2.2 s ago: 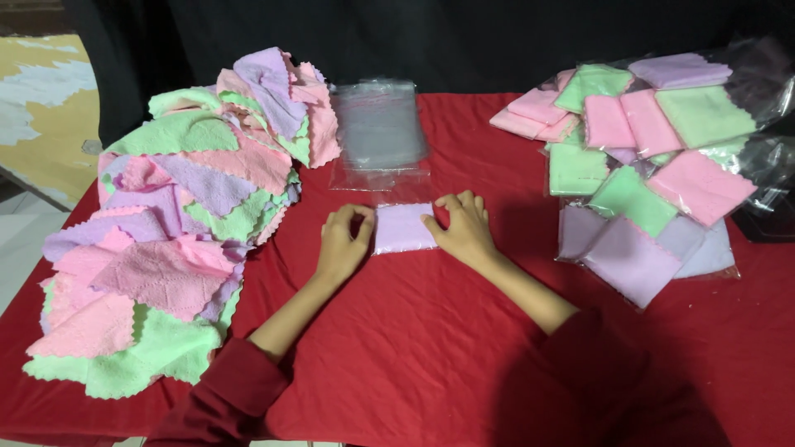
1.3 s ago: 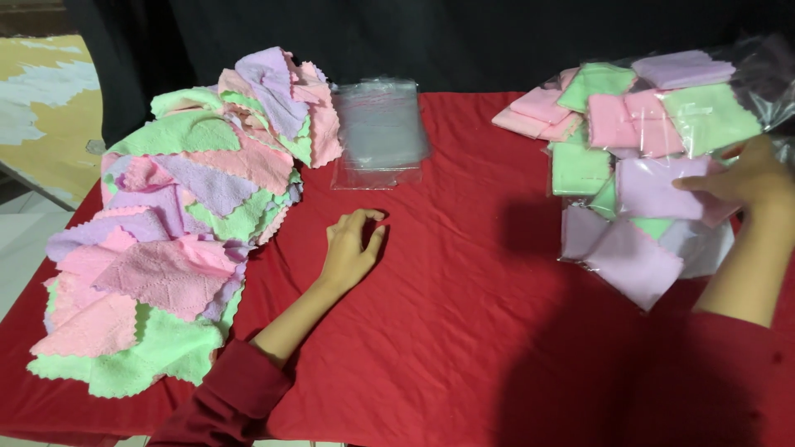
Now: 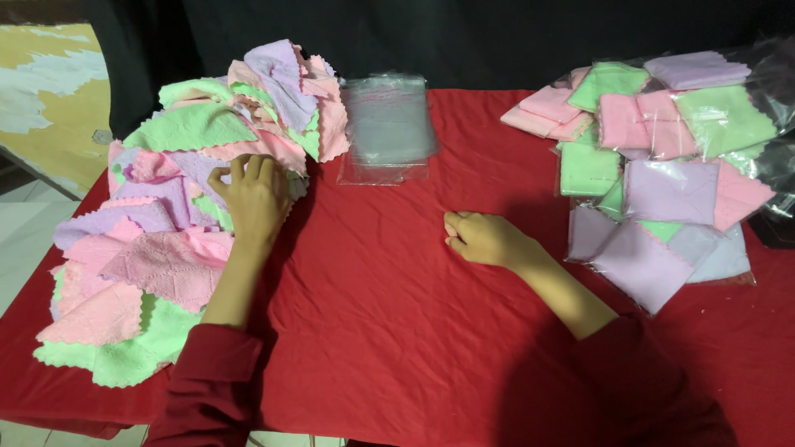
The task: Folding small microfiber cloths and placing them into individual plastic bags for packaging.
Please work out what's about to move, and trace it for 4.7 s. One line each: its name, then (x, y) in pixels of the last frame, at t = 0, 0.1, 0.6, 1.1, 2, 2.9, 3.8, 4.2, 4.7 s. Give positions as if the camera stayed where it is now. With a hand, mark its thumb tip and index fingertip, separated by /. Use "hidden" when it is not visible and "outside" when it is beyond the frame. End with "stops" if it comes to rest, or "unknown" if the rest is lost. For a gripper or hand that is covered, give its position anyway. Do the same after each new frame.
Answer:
green and pink microfiber cloth: (211, 134) (212, 135) (402, 274) (440, 250) (416, 247) (418, 246) (438, 240) stops
left hand: (276, 173)/(276, 171) (278, 170)/(277, 169) (412, 248)/(413, 235) (350, 217)/(354, 215) (392, 226)/(398, 204) (375, 234)/(356, 203) (419, 255)/(411, 251) (401, 229)/(412, 212) (417, 243)/(397, 208)
right hand: (452, 240)/(445, 226) (451, 239)/(445, 227) (417, 253)/(410, 237) (521, 163)/(523, 162) (428, 231)/(419, 201) (460, 229)/(474, 197) (435, 245)/(429, 217) (432, 258)/(412, 242) (432, 257)/(417, 240)

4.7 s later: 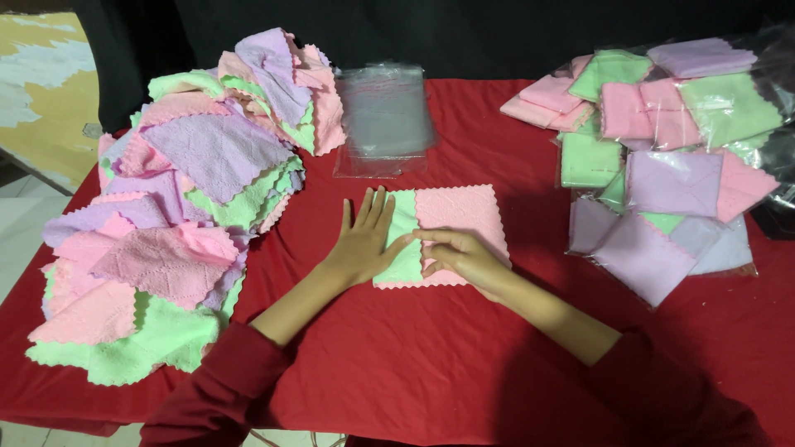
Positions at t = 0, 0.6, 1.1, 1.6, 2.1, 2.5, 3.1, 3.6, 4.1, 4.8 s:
green and pink microfiber cloth: (437, 231) (436, 237) (433, 238) (407, 232) (401, 241) (402, 239) (406, 238) (406, 236) (414, 259) (414, 246)
left hand: (413, 236)/(393, 201) (426, 255)/(409, 206) (413, 231)/(407, 197) (384, 209)/(385, 208) (383, 215)/(386, 191) (396, 234)/(391, 201) (409, 251)/(406, 221) (392, 282)/(391, 280) (396, 292)/(403, 274) (398, 240)/(393, 243)
right hand: (428, 249)/(413, 233) (492, 258)/(511, 257) (493, 264)/(501, 254) (389, 266)/(387, 269) (401, 207)/(398, 193) (399, 228)/(404, 195) (429, 291)/(438, 226) (441, 302)/(420, 249) (442, 286)/(420, 275) (438, 230)/(444, 211)

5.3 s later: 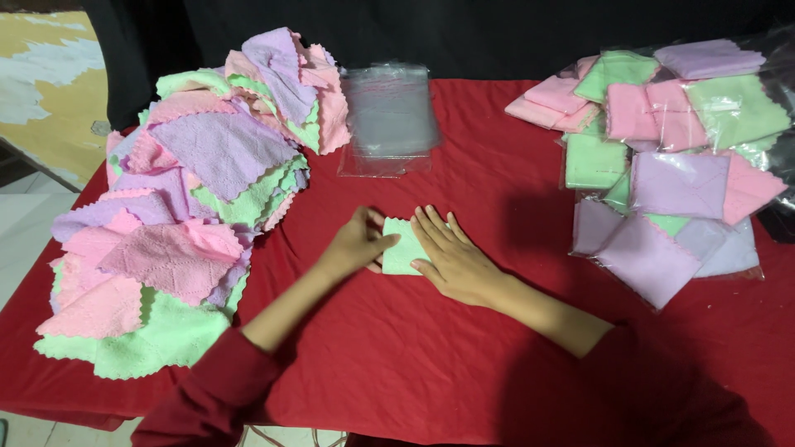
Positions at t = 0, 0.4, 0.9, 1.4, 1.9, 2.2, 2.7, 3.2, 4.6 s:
green and pink microfiber cloth: (410, 247) (417, 247) (420, 246) (420, 246) (420, 246) (420, 246) (420, 245) (443, 240) (438, 192)
clear plastic bag: (385, 133) (385, 133) (385, 133) (389, 149) (421, 188) (415, 221) (418, 272) (426, 282) (428, 273)
left hand: (400, 240)/(384, 225) (432, 265)/(422, 217) (393, 216)/(381, 182) (380, 183)/(380, 185) (413, 250)/(403, 214) (393, 228)/(378, 181) (418, 252)/(432, 254) (429, 266)/(439, 271) (427, 269)/(436, 261)
right hand: (413, 265)/(411, 223) (418, 268)/(411, 226) (451, 241)/(447, 208) (452, 175)/(454, 167) (440, 188)/(444, 163) (433, 198)/(430, 176) (430, 221)/(424, 208) (449, 233)/(447, 212) (449, 199)/(448, 146)

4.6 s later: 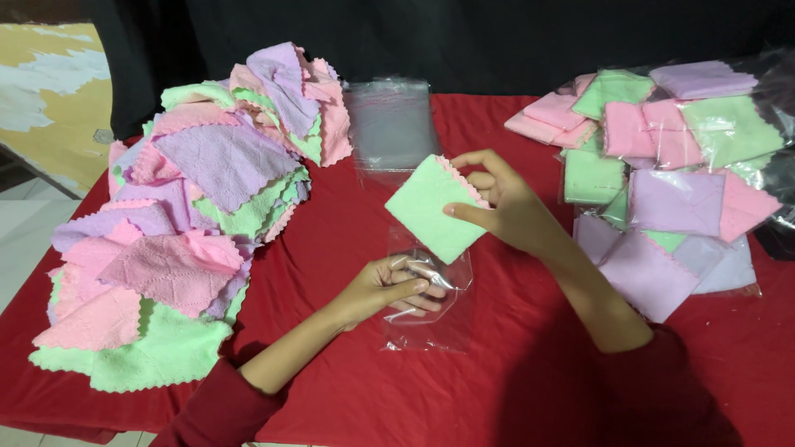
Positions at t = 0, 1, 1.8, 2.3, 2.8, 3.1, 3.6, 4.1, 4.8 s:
green and pink microfiber cloth: (437, 209) (440, 245) (456, 268) (456, 276) (452, 288) (447, 274) (433, 267) (425, 276) (423, 286)
clear plastic bag: (427, 291) (420, 302) (412, 318) (415, 324) (409, 331) (406, 322) (414, 309) (414, 306) (420, 291)
left hand: (426, 285)/(435, 277) (424, 271)/(437, 250) (421, 272)/(436, 258) (427, 277)/(446, 259) (428, 276)/(447, 273) (420, 265)/(441, 260) (418, 271)/(431, 249) (420, 267)/(422, 264) (423, 273)/(424, 236)
right hand: (448, 217)/(448, 164) (442, 249)/(431, 198) (448, 258)/(430, 237) (431, 262)/(426, 243) (425, 270)/(417, 262) (432, 261)/(422, 231) (433, 252)/(423, 216) (427, 263)/(421, 246) (422, 258)/(433, 260)

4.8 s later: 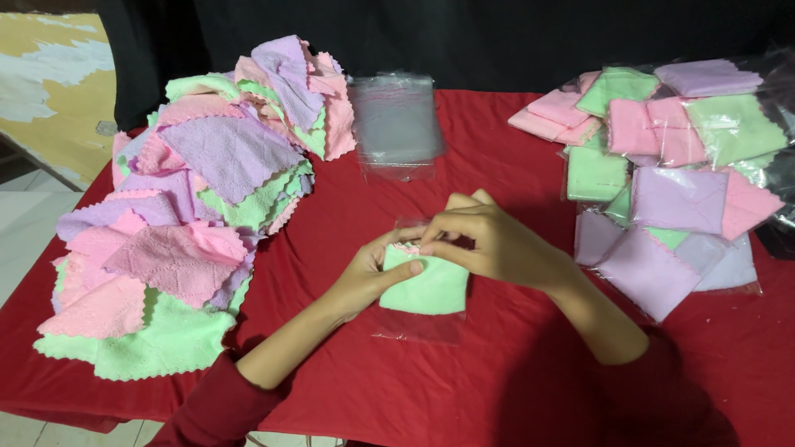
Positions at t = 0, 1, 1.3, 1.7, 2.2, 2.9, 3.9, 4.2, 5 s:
green and pink microfiber cloth: (425, 279) (403, 271) (394, 245) (394, 241) (387, 238) (402, 252) (388, 233) (403, 250) (410, 261)
clear plastic bag: (422, 283) (399, 255) (383, 231) (385, 231) (378, 229) (397, 241) (384, 223) (401, 234) (408, 236)
left hand: (425, 266)/(427, 229) (395, 234)/(394, 202) (375, 222)/(360, 181) (399, 224)/(395, 234) (390, 222)/(386, 235) (399, 229)/(399, 242) (355, 210)/(364, 213) (379, 221)/(386, 220) (386, 227)/(383, 236)
right hand: (425, 251)/(436, 253) (423, 258)/(419, 209) (410, 243)/(410, 232) (416, 232)/(423, 233) (413, 251)/(417, 246) (418, 229)/(415, 224) (429, 254)/(434, 252) (421, 229)/(416, 214) (426, 224)/(425, 213)

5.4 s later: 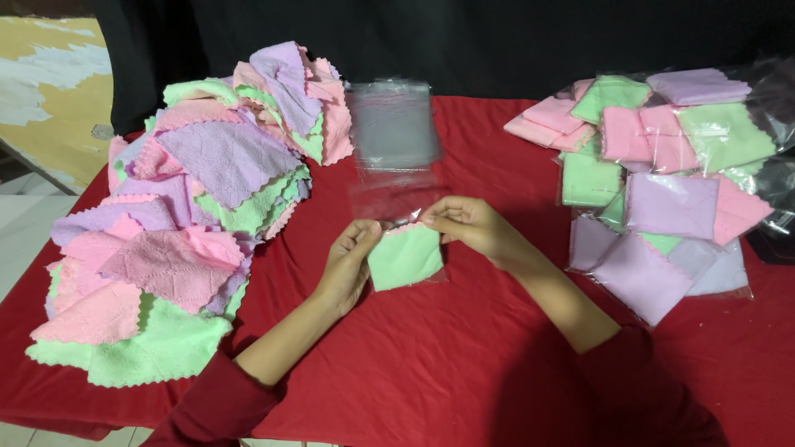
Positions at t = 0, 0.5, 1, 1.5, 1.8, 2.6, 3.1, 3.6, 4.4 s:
green and pink microfiber cloth: (405, 256) (410, 253) (410, 246) (410, 248) (407, 248) (518, 230) (718, 296) (733, 299) (733, 299)
clear plastic bag: (400, 236) (405, 231) (406, 227) (408, 226) (406, 227) (514, 208) (717, 284) (730, 287) (730, 287)
lavender and pink microfiber cloth: (225, 161) (225, 161) (225, 161) (225, 161) (225, 161) (225, 161) (223, 160) (245, 163) (462, 232)
left hand: (378, 226)/(381, 227) (377, 230)/(377, 234) (379, 229)/(360, 193) (425, 271)/(406, 223) (421, 259)/(403, 221) (382, 239)/(381, 229) (281, 206)/(286, 173) (298, 188)/(311, 164) (403, 276)/(401, 263)
right hand: (426, 222)/(420, 219) (430, 211)/(426, 214) (431, 210)/(435, 179) (401, 258)/(407, 217) (412, 255)/(408, 216) (550, 216)/(551, 186) (732, 285)/(791, 246) (574, 259)/(572, 215) (495, 155)/(486, 128)

